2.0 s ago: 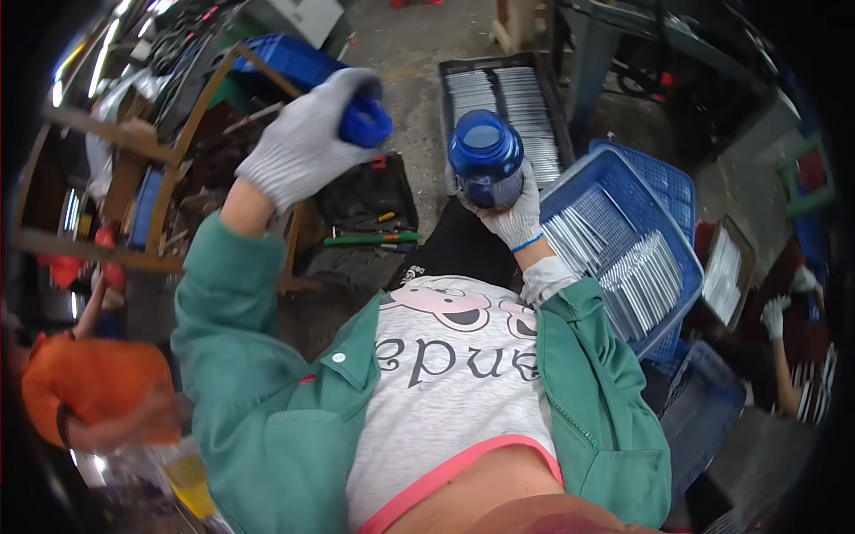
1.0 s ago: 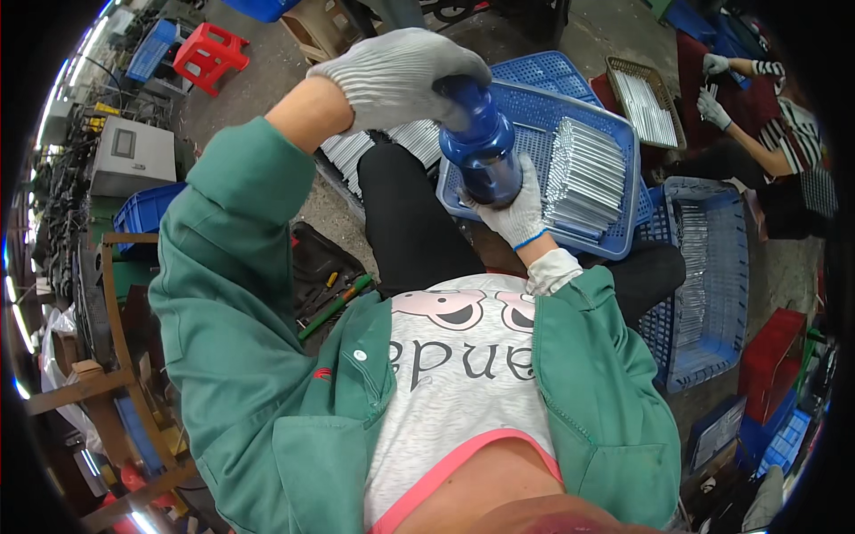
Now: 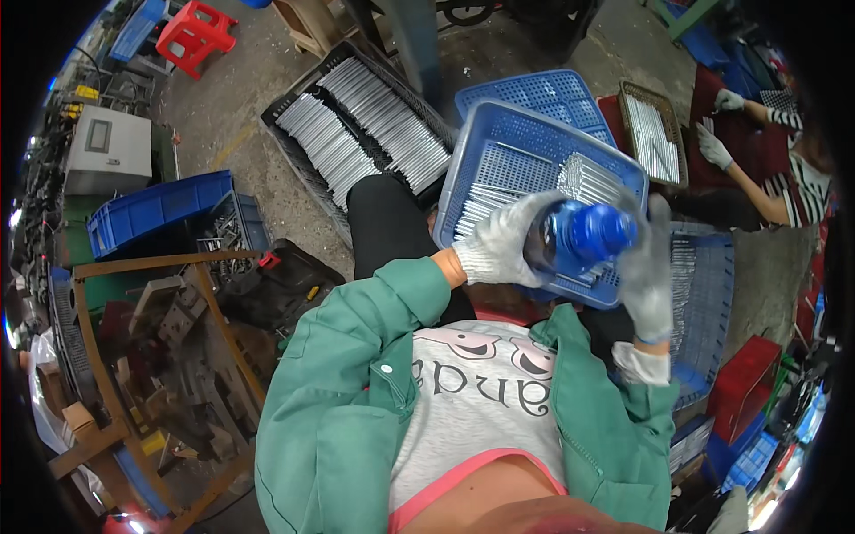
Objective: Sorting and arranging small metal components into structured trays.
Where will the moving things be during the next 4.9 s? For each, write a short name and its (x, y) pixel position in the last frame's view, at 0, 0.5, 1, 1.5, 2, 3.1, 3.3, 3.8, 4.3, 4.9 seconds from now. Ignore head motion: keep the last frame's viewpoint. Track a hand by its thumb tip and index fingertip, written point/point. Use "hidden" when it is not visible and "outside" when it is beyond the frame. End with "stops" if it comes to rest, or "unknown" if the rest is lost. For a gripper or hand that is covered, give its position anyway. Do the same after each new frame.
blue translucent water bottle: (564, 236) (466, 193) (411, 241) (434, 252) (412, 250) (453, 38) (441, 47) (443, 62) (456, 63) (492, 68)
blue bottle cap: (605, 231) (594, 235) (587, 215) (610, 207) (595, 211) (523, 33) (495, 43) hidden hidden hidden
left hand: (546, 270)/(555, 190) (545, 260)/(560, 194) (551, 254)/(569, 187) (554, 246)/(565, 197) (553, 245)/(559, 189) (531, 213)/(503, 152) (524, 204)/(494, 145) (502, 193)/(474, 136) (496, 187)/(477, 141) (579, 257)/(602, 270)
right hand: (606, 270)/(638, 198) (579, 271)/(581, 197) (588, 235)/(572, 183) (603, 233)/(596, 182) (592, 240)/(577, 182) (518, 42)/(525, 26) (494, 53)/(503, 42) (478, 79)/(482, 71) (475, 84)/(479, 75) (593, 189)/(598, 160)

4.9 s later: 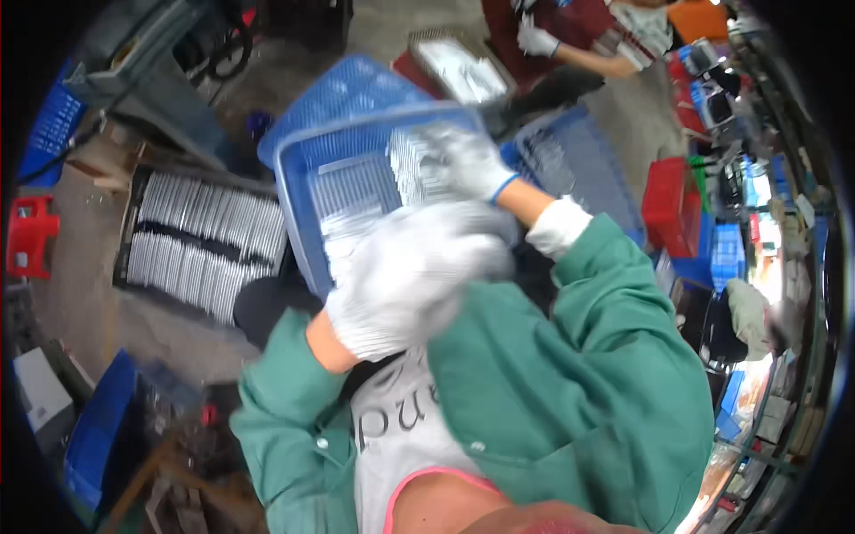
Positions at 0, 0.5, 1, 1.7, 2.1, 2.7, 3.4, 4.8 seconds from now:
bundle of silver metal tubes: hidden hidden hidden hidden (442, 188) (446, 185) (401, 260) (358, 302)
blue-handled deburring tool: hidden hidden hidden hidden (470, 248) (520, 251) (480, 233) (454, 291)
left hand: (460, 257)/(490, 255) (521, 387)/(536, 376) (498, 391)/(513, 378) (446, 212)/(458, 188) (449, 213)/(451, 194) (465, 194)/(452, 186) (420, 258)/(416, 249) (371, 305)/(368, 297)
right hand: (434, 153)/(423, 123) (485, 221)/(481, 202) (441, 228)/(434, 223) (447, 242)/(445, 243) (483, 256)/(484, 243) (504, 252)/(496, 248) (472, 256)/(465, 243) (461, 293)/(452, 280)

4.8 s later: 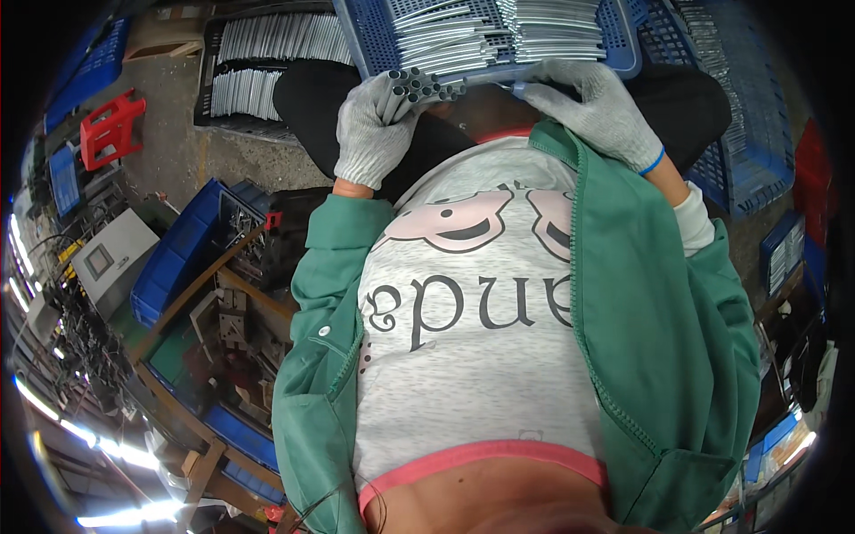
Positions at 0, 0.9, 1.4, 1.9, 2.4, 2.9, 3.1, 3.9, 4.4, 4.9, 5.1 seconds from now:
bundle of silver metal tubes: (405, 96) (432, 113) (435, 117) (432, 111) (449, 49) (419, 72) (423, 76) (435, 91) (436, 93) (453, 57) (452, 50)
blue-handled deburring tool: (524, 91) (504, 104) (504, 99) (503, 92) (537, 78) (519, 76) (517, 82) (515, 86) (510, 94) (510, 26) hidden
left hand: (422, 102)/(418, 91) (420, 115)/(432, 91) (426, 120)/(435, 97) (424, 107)/(432, 86) (438, 67)/(430, 53) (432, 89)/(428, 71) (430, 95)/(422, 70) (432, 94)/(431, 72) (430, 95)/(433, 73) (433, 69)/(436, 47) (432, 62)/(433, 37)
right hand: (531, 94)/(524, 79) (504, 103)/(506, 91) (505, 99)/(508, 90) (499, 93)/(500, 85) (529, 82)/(543, 76) (519, 81)/(524, 72) (514, 85)/(517, 69) (514, 91)/(519, 79) (512, 91)/(522, 86) (503, 24)/(519, 37) outside/(473, 0)

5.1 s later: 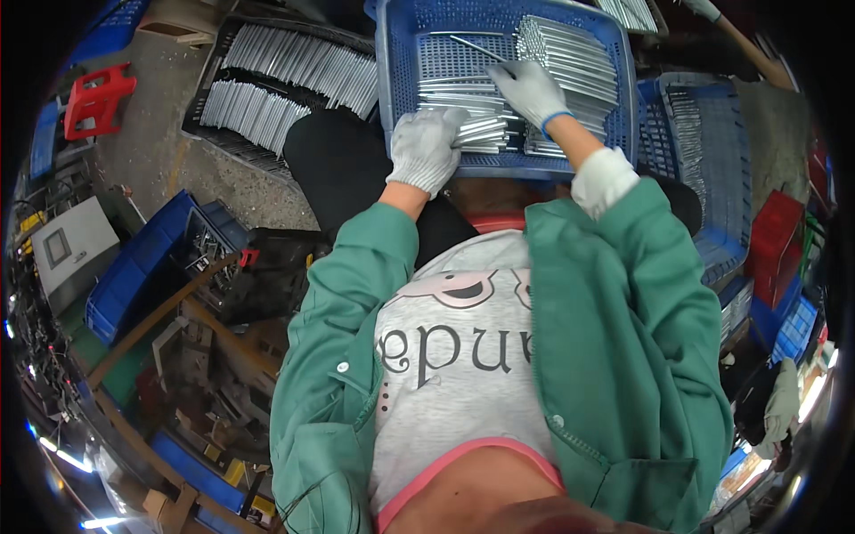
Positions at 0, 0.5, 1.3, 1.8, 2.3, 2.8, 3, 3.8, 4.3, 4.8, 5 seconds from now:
bundle of silver metal tubes: (473, 132) (446, 132) (444, 139) (422, 172) (448, 198) (459, 207) (460, 207) (457, 131) (440, 149) (450, 172) (452, 178)
blue-handled deburring tool: hidden hidden hidden (523, 167) (533, 189) (525, 197) (524, 193) (534, 168) (530, 179) (517, 191) (526, 182)
loose pile of silver metal tubes: (460, 99) (454, 102) (458, 80) (477, 112) stops
left hand: (451, 139)/(459, 114) (444, 145)/(434, 117) (449, 146)/(439, 122) (424, 177)/(435, 158) (452, 192)/(469, 178) (469, 199)/(475, 185) (460, 201)/(479, 184) (442, 141)/(448, 126) (446, 163)/(453, 152) (451, 175)/(461, 160) (451, 180)/(466, 163)
right hand: (491, 71)/(501, 82) (456, 71)/(467, 77) (472, 79)/(470, 52) (527, 173)/(528, 170) (540, 195)/(545, 190) (533, 203)/(537, 197) (536, 200)/(538, 196) (536, 174)/(541, 170) (534, 183)/(538, 173) (529, 193)/(532, 184) (532, 184)/(533, 175)

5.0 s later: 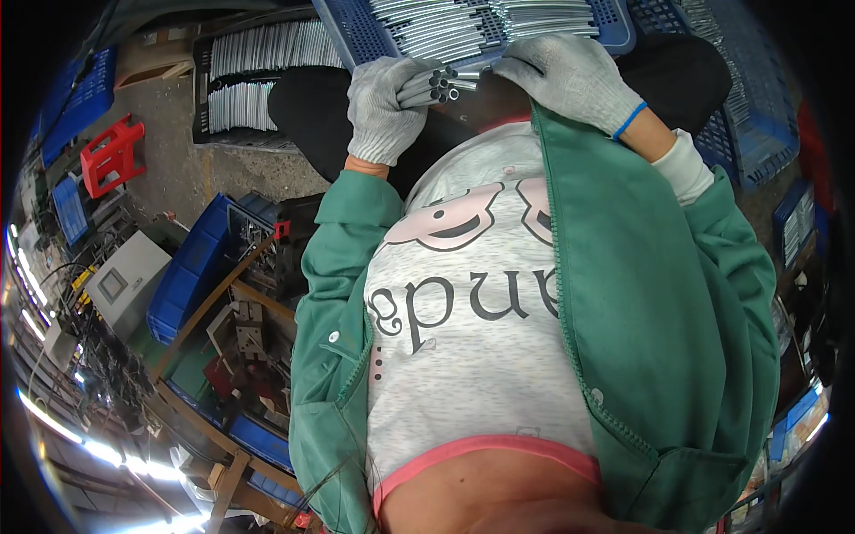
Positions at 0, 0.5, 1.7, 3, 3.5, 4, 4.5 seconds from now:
bundle of silver metal tubes: (422, 88) (420, 90) (408, 56) (417, 71) (425, 38) (408, 63) (419, 77)
left hand: (425, 92)/(429, 68) (422, 93)/(429, 70) (431, 69)/(428, 60) (426, 71)/(425, 71) (423, 54)/(413, 45) (423, 71)/(423, 58) (423, 84)/(425, 70)

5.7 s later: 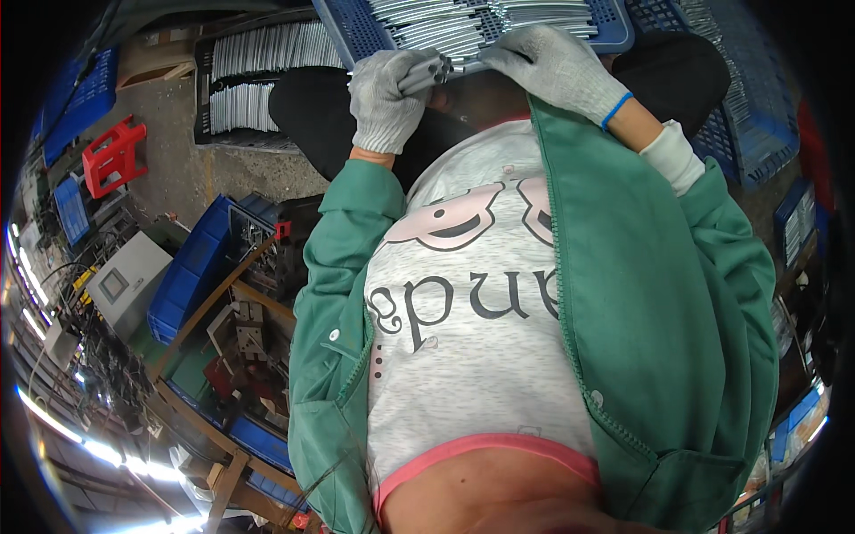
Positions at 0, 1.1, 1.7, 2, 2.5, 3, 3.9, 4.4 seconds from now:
bundle of silver metal tubes: (419, 75) (416, 67) (418, 79) (420, 81) (419, 55) (417, 36) (420, 76) (423, 82)
blue-handled deburring tool: (488, 56) (491, 63) (491, 64) (486, 63) (494, 45) (506, 49) (492, 65) (489, 74)
left hand: (430, 80)/(434, 59) (434, 80)/(432, 68) (431, 81)/(436, 60) (430, 84)/(435, 62) (425, 63)/(425, 47) (422, 50)/(421, 40) (423, 78)/(434, 66) (433, 84)/(439, 63)
right hand: (484, 65)/(492, 62) (492, 63)/(505, 56) (496, 62)/(506, 59) (492, 62)/(503, 59) (488, 51)/(502, 47) (501, 51)/(516, 46) (494, 68)/(503, 63) (493, 71)/(506, 67)

